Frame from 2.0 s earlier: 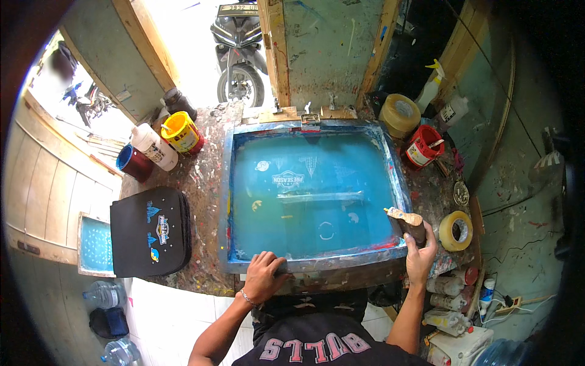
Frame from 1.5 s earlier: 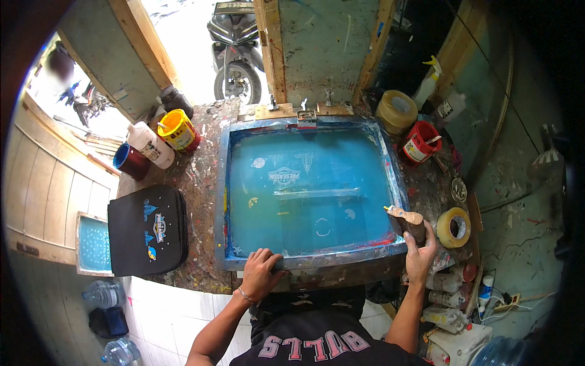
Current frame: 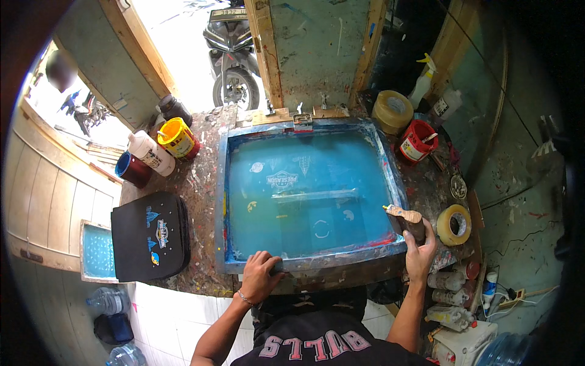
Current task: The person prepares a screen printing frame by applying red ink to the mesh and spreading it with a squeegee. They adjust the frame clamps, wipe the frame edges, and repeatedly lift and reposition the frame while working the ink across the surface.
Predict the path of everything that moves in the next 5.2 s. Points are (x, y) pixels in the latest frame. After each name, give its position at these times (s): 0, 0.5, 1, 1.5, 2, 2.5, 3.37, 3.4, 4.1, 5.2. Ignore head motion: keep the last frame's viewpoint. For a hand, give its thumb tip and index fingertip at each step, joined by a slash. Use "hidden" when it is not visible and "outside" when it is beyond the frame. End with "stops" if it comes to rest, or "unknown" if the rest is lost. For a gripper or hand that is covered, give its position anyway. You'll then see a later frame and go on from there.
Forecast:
blue screen printing frame: (310, 193) (310, 193) (310, 194) (311, 193) (310, 193) (310, 194) (309, 74) (310, 73) (324, 73) (310, 65)
wooden-handled squeegee: (406, 221) (405, 222) (404, 221) (406, 221) (402, 223) (392, 229) (421, 213) (420, 213) (406, 221) (406, 221)
left hand: (284, 276)/(279, 260) (284, 275)/(279, 260) (283, 275)/(279, 261) (283, 275)/(279, 260) (283, 274)/(279, 257) (284, 273)/(279, 257) (239, 54)/(222, 28) (237, 54)/(221, 30) (199, 51)/(189, 25) (175, 46)/(164, 14)
right hand: (408, 231)/(415, 218) (407, 231)/(414, 218) (406, 231)/(414, 218) (408, 232)/(415, 218) (404, 233)/(411, 219) (399, 237)/(406, 223) (418, 222)/(428, 214) (417, 223)/(428, 214) (400, 206)/(411, 184) (396, 123)/(397, 118)

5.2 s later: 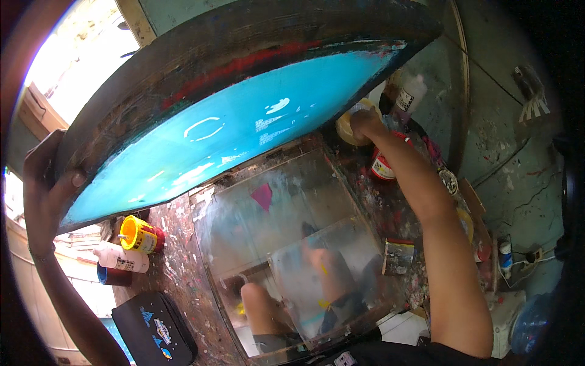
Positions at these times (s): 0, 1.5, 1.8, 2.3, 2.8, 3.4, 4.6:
blue screen printing frame: (233, 124) (199, 135) (193, 147) (281, 239) (285, 250) (287, 253) (291, 249)
wooden-handled squeegee: (398, 257) (398, 257) (398, 257) (398, 257) (398, 257) (412, 252) (412, 251)
left hand: (77, 178)/(57, 137) (91, 140)/(61, 110) (96, 150)/(74, 121) (231, 341)/(188, 321) (284, 341)/(264, 336) (284, 342)/(263, 337) (283, 341)/(269, 334)
right hand: (359, 135)/(359, 128) (322, 163)/(339, 147) (322, 160)/(340, 146) (360, 269)/(367, 251) (431, 274)/(433, 267) (420, 264)/(419, 227) (409, 265)/(411, 231)

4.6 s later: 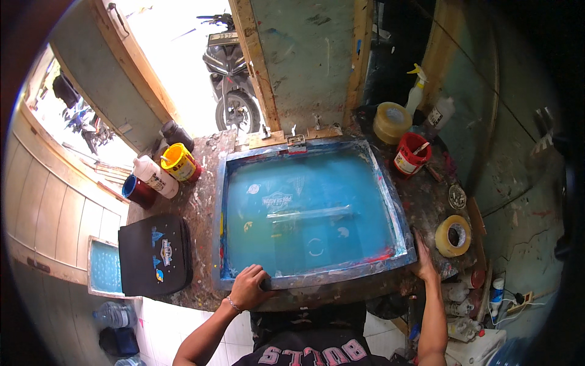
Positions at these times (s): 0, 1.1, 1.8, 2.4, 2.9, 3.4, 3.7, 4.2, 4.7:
wooden-handled squeegee: (412, 245) (424, 238) (422, 229) hidden hidden hidden (422, 230) stops
left hand: (276, 291)/(267, 279) (279, 293)/(270, 281) (283, 294)/(273, 279) (239, 156)/(224, 148) (239, 160)/(226, 150) (257, 176)/(237, 160) (284, 291)/(275, 268) (277, 292)/(273, 277) (278, 291)/(272, 275)
right hand: (408, 260)/(416, 227) (418, 255)/(441, 235) (417, 241)/(429, 230) (357, 137)/(364, 127) (353, 136)/(362, 122) (361, 163)/(366, 150) (402, 241)/(407, 231) (418, 256)/(422, 248) (422, 257)/(425, 249)

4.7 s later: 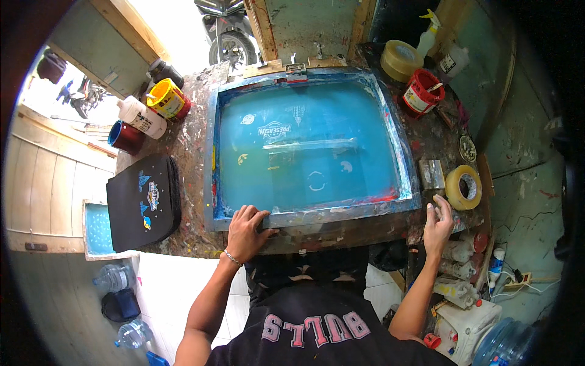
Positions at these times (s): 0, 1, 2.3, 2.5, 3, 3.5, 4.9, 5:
wooden-handled squeegee: (431, 174) (431, 174) (438, 167) (453, 168) (449, 182) (445, 184) (405, 169) (406, 169)
right hand: (432, 205)/(435, 197) (437, 202)/(441, 194) (430, 176)/(448, 163) (455, 175)/(458, 165) (456, 184)/(457, 173) (448, 188)/(449, 177) (403, 178)/(408, 167) (403, 179)/(408, 168)

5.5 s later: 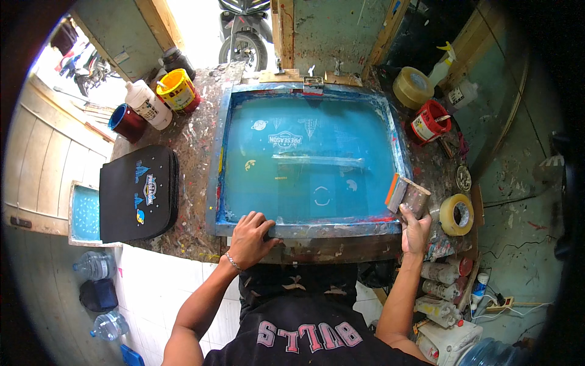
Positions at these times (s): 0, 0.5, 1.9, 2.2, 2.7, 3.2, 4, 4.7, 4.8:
wooden-handled squeegee: (408, 197) (404, 198) (423, 198) (422, 199) (417, 198) (419, 203) (415, 203) (331, 172) (325, 170)
right hand: (403, 205)/(408, 195) (400, 207)/(406, 195) (421, 212)/(432, 195) (419, 212)/(430, 195) (415, 211)/(425, 194) (416, 217)/(426, 200) (413, 215)/(423, 198) (343, 182)/(338, 166) (339, 174)/(329, 162)

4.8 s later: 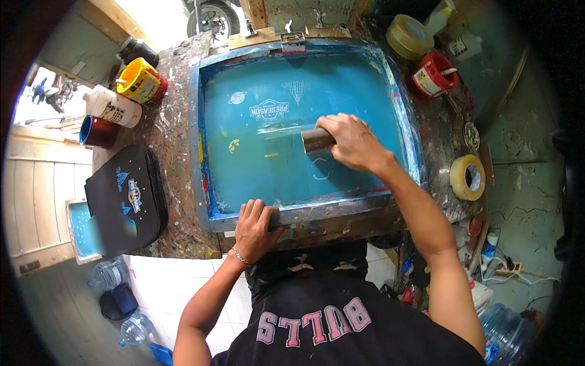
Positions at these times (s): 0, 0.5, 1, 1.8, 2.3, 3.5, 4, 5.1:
wooden-handled squeegee: (320, 140) (328, 180) (331, 201) stops
red ink can: (433, 75) (433, 75) (433, 75) (357, 127) (268, 220) (255, 140) (260, 139) (261, 135)
ink-stained spoon: (448, 71) (448, 71) (448, 71) (371, 111) (293, 211) (328, 103) (356, 107) (359, 92)
left hand: (280, 227)/(275, 210) (278, 226)/(273, 210) (276, 219)/(268, 196) (342, 186)/(295, 106) (271, 224)/(215, 202) (254, 170)/(216, 132) (257, 168)/(222, 130) (256, 165)/(222, 127)
right hand: (337, 141)/(324, 129) (339, 185)/(331, 171) (352, 178)/(369, 135) (337, 175)/(363, 124) (307, 235)/(310, 215) (370, 88)/(368, 87) (398, 96)/(396, 95) (409, 82)/(407, 81)

